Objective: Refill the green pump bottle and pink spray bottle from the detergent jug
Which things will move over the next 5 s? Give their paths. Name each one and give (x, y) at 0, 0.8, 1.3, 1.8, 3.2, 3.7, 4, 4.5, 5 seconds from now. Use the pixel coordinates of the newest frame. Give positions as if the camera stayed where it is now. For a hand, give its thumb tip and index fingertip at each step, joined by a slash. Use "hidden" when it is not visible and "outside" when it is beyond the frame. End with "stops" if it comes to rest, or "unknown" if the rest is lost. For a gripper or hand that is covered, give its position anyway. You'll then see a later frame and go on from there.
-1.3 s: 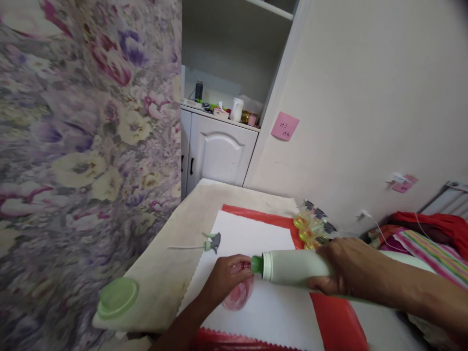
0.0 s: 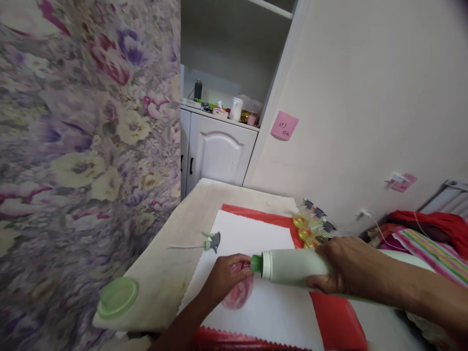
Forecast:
pale green detergent jug: (315, 266) (314, 266) (315, 266) (314, 266) hidden (256, 219) (255, 220) (257, 217) (257, 217)
pink spray bottle: (238, 290) (237, 290) (237, 290) (238, 289) (236, 289) (238, 274) (239, 275) (242, 282) (278, 286)
left hand: (252, 272)/(255, 265) (252, 272)/(255, 266) (252, 272)/(256, 266) (251, 272)/(255, 266) (246, 278)/(252, 267) (244, 282)/(250, 267) (244, 280)/(250, 266) (250, 267)/(253, 259) (285, 270)/(282, 261)

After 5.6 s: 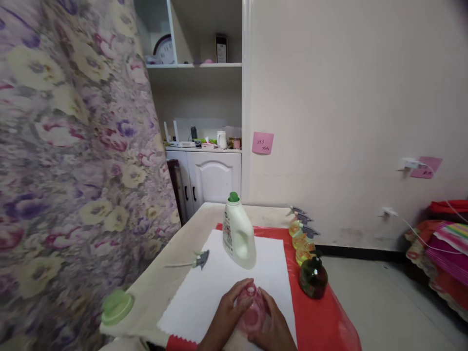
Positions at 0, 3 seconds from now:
gray and green spray head with tube: (200, 259) (233, 251)
left hand: (253, 298)/(255, 281) (241, 263)/(243, 253)

